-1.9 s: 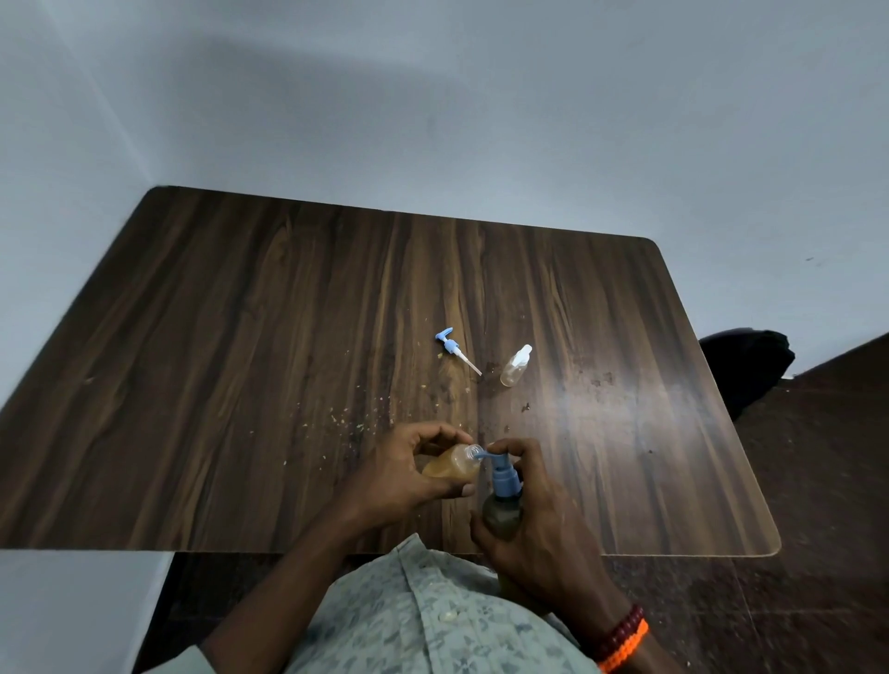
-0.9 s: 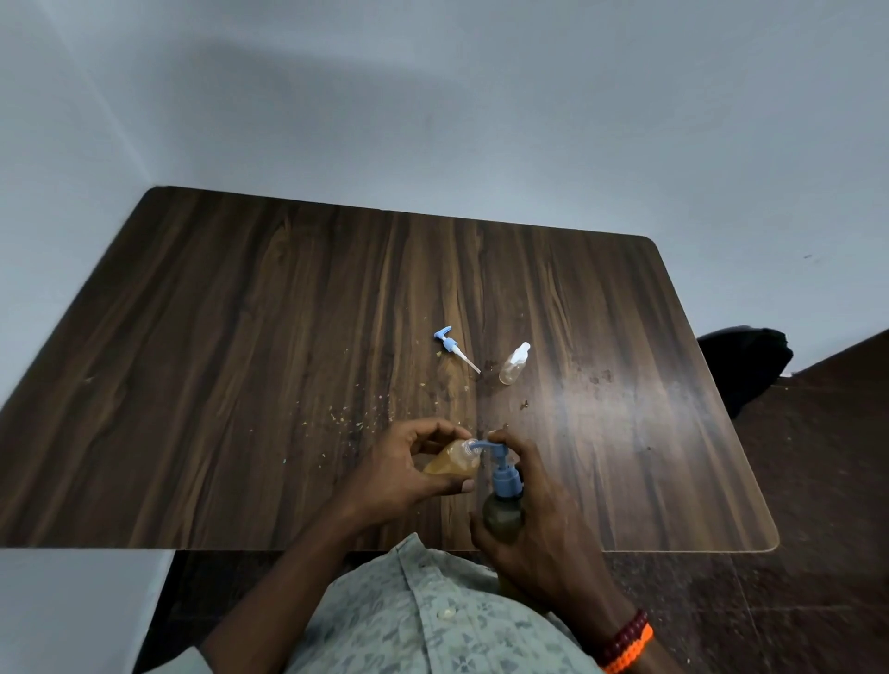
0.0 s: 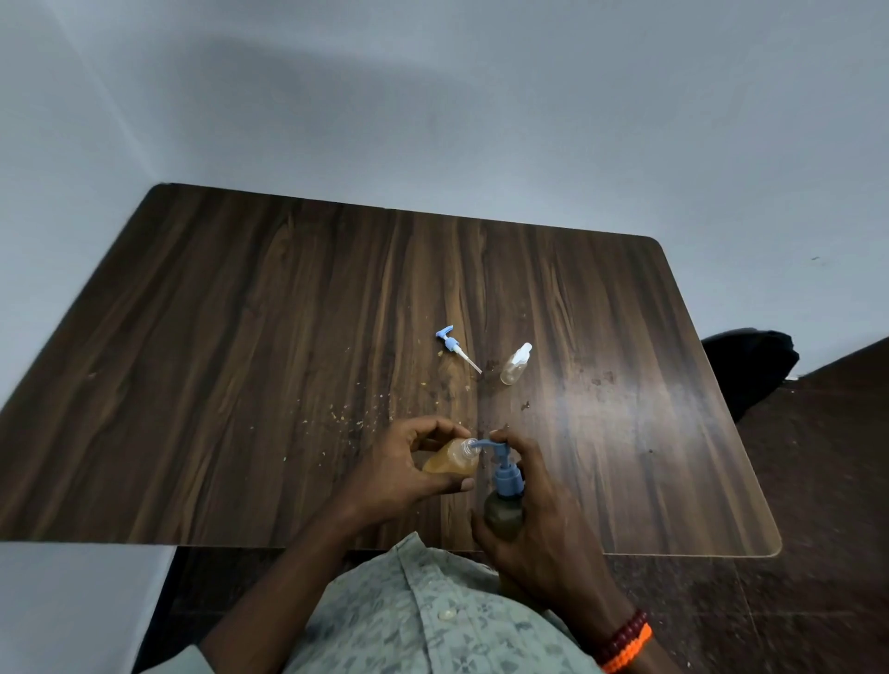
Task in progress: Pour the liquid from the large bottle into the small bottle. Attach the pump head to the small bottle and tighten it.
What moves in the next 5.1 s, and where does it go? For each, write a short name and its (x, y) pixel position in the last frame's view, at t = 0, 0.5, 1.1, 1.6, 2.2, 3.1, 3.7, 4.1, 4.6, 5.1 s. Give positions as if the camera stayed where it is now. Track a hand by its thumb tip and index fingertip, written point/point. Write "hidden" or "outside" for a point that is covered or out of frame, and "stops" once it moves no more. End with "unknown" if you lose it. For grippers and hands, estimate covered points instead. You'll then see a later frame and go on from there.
large green pump bottle: (506, 506) (504, 505) (507, 502) (505, 501) (505, 500) (505, 497) (474, 413) (394, 357) (391, 359) (392, 364)
small bottle of orange liquid: (451, 459) (452, 456) (454, 457) (455, 457) (454, 453) (456, 450) (408, 436) (387, 423) (389, 407) (393, 406)
left hand: (469, 483)/(466, 439) (471, 479)/(466, 436) (473, 480)/(469, 437) (473, 480)/(470, 437) (471, 477)/(466, 433) (472, 473)/(466, 430) (426, 457)/(416, 417) (402, 443)/(392, 406) (406, 423)/(398, 390) (411, 422)/(402, 388)
right hand: (467, 516)/(496, 440) (471, 516)/(496, 438) (470, 508)/(497, 443) (470, 505)/(495, 442) (474, 509)/(498, 432) (469, 503)/(501, 419) (443, 430)/(458, 378) (384, 376)/(385, 342) (385, 378)/(378, 337) (446, 330)/(455, 320)

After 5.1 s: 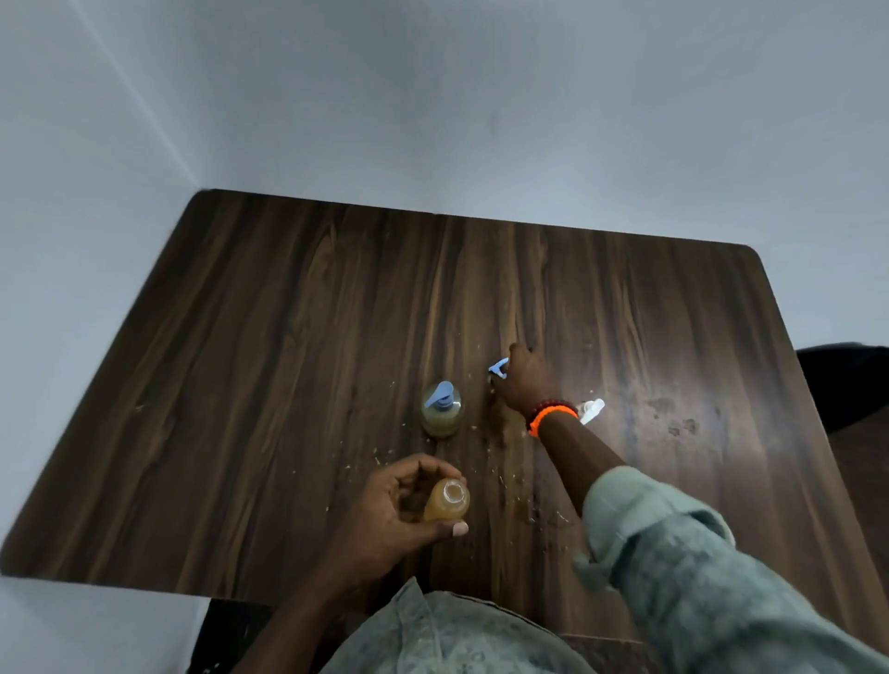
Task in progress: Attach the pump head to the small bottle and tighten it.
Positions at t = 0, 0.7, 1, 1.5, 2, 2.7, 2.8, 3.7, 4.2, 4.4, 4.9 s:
small bottle of orange liquid: (446, 502) (500, 485) (534, 500) (537, 505) (545, 505) (557, 511) (554, 516) (558, 524) (547, 507) (551, 511) (513, 460)
blue pump head: (500, 370) (605, 411) (623, 458) (586, 501) (598, 510) (609, 520) (605, 522) (617, 539) (594, 513) (586, 495) (530, 436)
left hand: (467, 526)/(457, 476) (526, 517)/(514, 467) (572, 540)/(553, 479) (573, 543)/(564, 483) (578, 543)/(571, 487) (589, 553)/(578, 491) (594, 560)/(583, 497) (599, 564)/(594, 507) (579, 541)/(572, 485) (595, 538)/(579, 478) (527, 506)/(498, 451)
right hand: (502, 370)/(511, 356) (597, 424)/(606, 406) (620, 481)/(628, 447) (583, 532)/(588, 494) (597, 556)/(631, 451) (599, 539)/(634, 452) (595, 540)/(618, 471) (574, 555)/(616, 453) (588, 531)/(602, 495) (576, 511)/(596, 481) (528, 447)/(535, 419)

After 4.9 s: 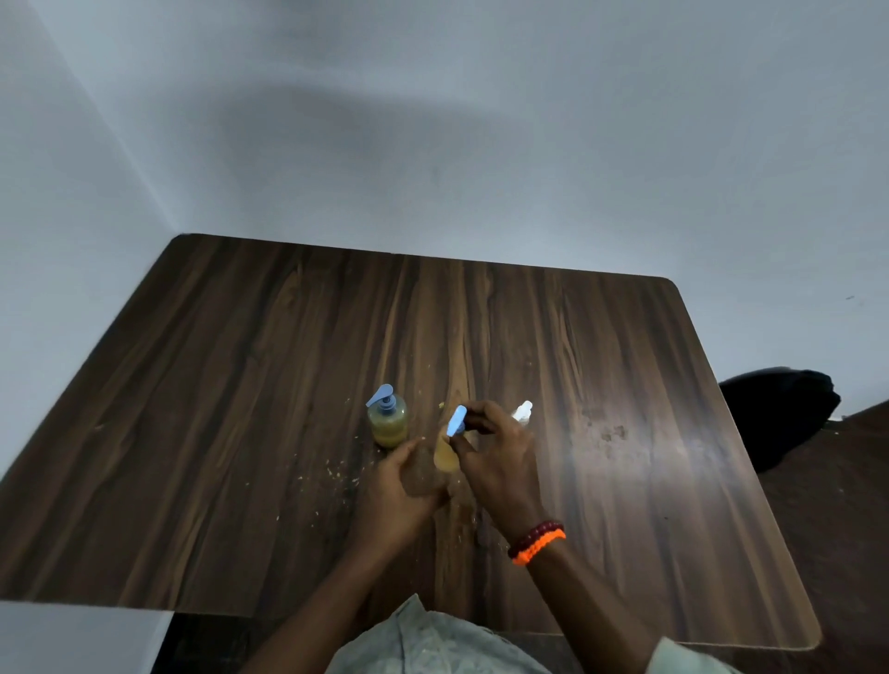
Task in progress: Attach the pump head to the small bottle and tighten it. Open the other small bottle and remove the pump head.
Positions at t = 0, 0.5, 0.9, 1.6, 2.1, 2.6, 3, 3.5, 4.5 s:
small bottle of orange liquid: (446, 452) (446, 413) stops
blue pump head: (456, 424) (448, 392) stops
small clear bottle: hidden hidden hidden (516, 430) (544, 491) (567, 500) (582, 495) (586, 505) (525, 518)
white pump head: (524, 411) (524, 411) (524, 411) (512, 405) (539, 453) (568, 451) (588, 452) (613, 469) (594, 409)
left hand: (454, 488)/(432, 444) (412, 495)/(395, 457) (420, 493)/(408, 458) (475, 477)/(473, 451) (535, 468)/(550, 464) (559, 480)/(566, 466) (585, 495)/(576, 471) (613, 518)/(597, 481) (544, 538)/(527, 511)
right hand: (455, 434)/(458, 407) (450, 405)/(448, 387) (480, 437)/(493, 395) (500, 438)/(500, 428) (533, 504)/(526, 488) (552, 500)/(549, 479) (569, 507)/(582, 480) (584, 486)/(596, 456) (582, 402)/(596, 397)

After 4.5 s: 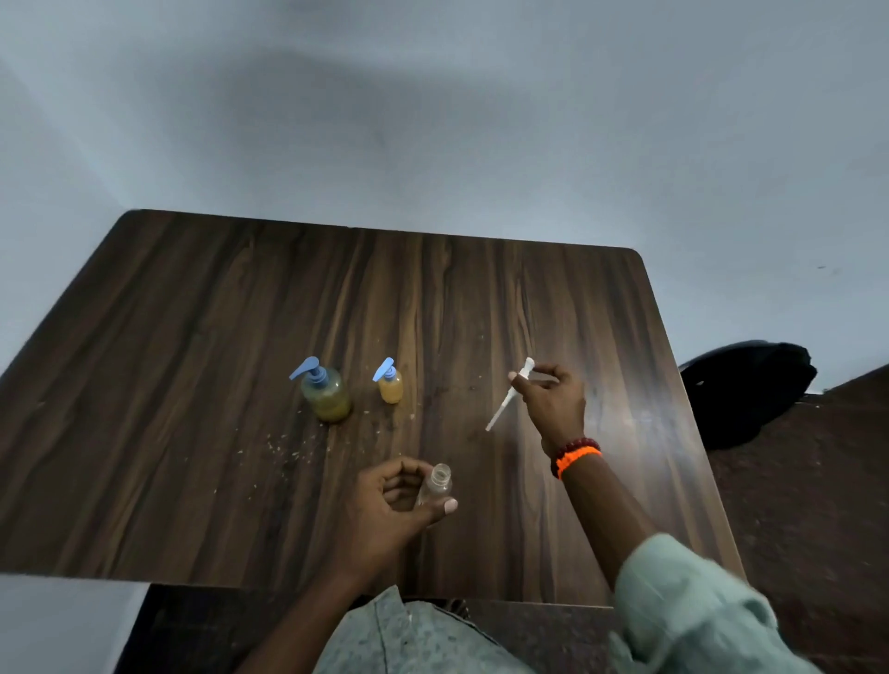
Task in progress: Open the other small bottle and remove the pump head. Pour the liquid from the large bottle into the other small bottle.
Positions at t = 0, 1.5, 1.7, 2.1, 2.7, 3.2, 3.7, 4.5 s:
large green pump bottle: (326, 395) (316, 391) (303, 399) (270, 502) (298, 528) (315, 531) (329, 532) (331, 537)
small clear bottle: (433, 488) (238, 469) (226, 457) (246, 449) (269, 447) (280, 452) (286, 457) (309, 465)
white pump head: (521, 379) (479, 387) stops
left hand: (453, 507)/(438, 481) (256, 476)/(244, 453) (243, 463)/(230, 442) (260, 457)/(260, 428) (277, 465)/(292, 427) (300, 466)/(304, 427) (304, 472)/(317, 439) (324, 481)/(324, 450)
right hand: (513, 373)/(529, 369) (290, 404)/(317, 372) (273, 403)/(308, 373) (230, 485)/(320, 372) (276, 523)/(287, 424) (283, 514)/(316, 430) (294, 527)/(331, 442) (290, 534)/(335, 445)

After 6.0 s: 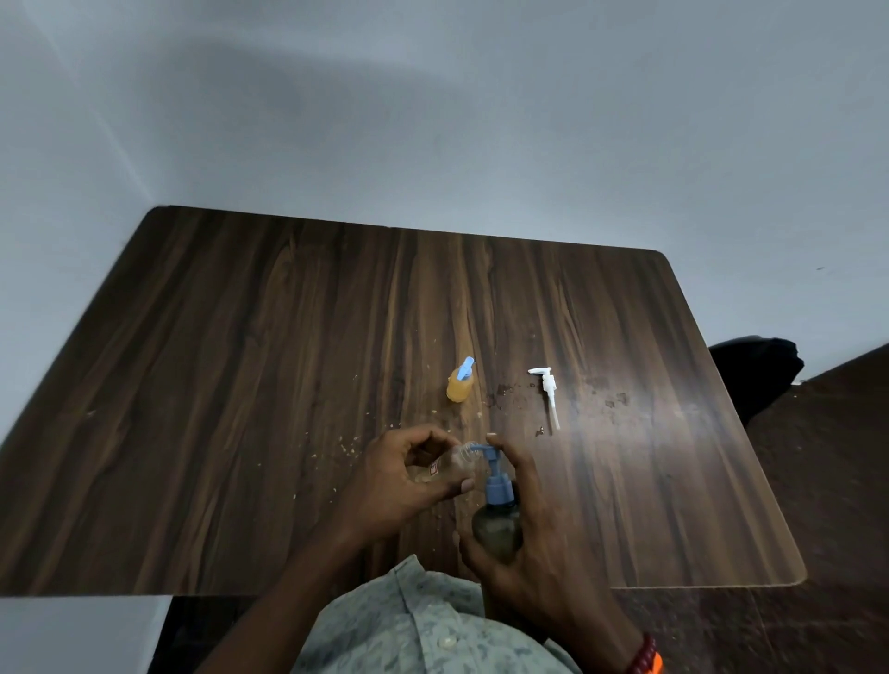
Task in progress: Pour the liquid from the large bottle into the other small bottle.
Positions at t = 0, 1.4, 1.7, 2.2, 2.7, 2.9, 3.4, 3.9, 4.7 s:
large green pump bottle: (500, 531) (520, 568) (518, 570) (521, 573) (522, 573) (522, 576) (521, 572) stops
left hand: (469, 475)/(463, 453) (474, 488)/(473, 455) stops
right hand: (458, 535)/(492, 437) (522, 445)/(468, 483) (519, 445)/(466, 504) (523, 446)/(470, 498) (522, 448)/(473, 484) (522, 451)/(472, 484) (520, 450)/(471, 487) (517, 452)/(469, 490) (511, 455)/(466, 488)

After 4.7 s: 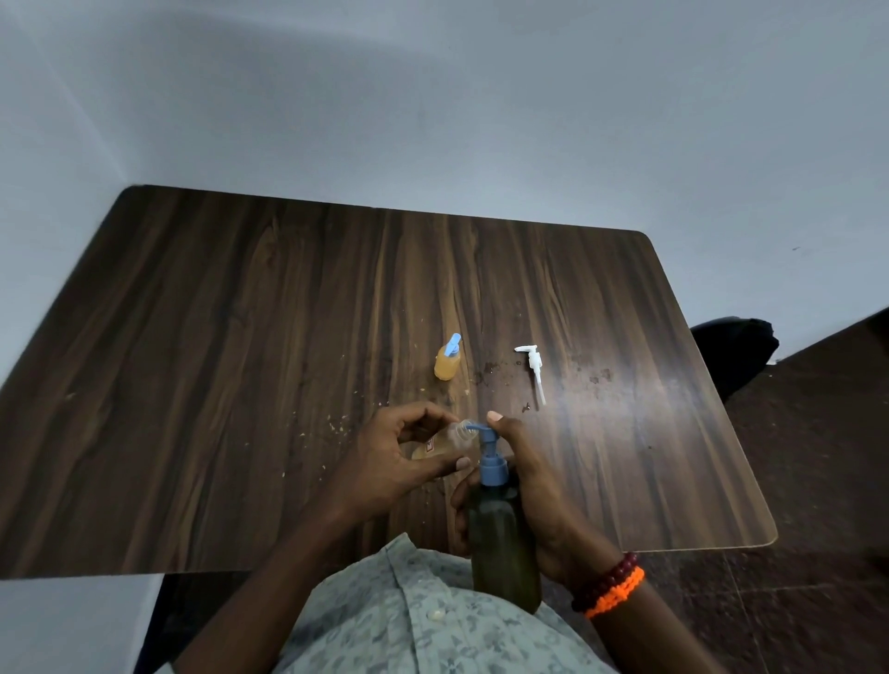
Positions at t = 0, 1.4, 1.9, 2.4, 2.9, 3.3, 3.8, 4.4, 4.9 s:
large green pump bottle: (501, 535) (504, 531) (504, 530) (504, 532) (505, 539) (503, 543) (505, 542) (505, 549) (503, 553)
right hand: (498, 421)/(454, 456) (498, 416)/(452, 455) (496, 415)/(449, 453) (496, 422)/(453, 454) (497, 419)/(452, 463) (497, 421)/(452, 462) (500, 421)/(451, 471) (489, 429)/(449, 488) (489, 433)/(447, 483)

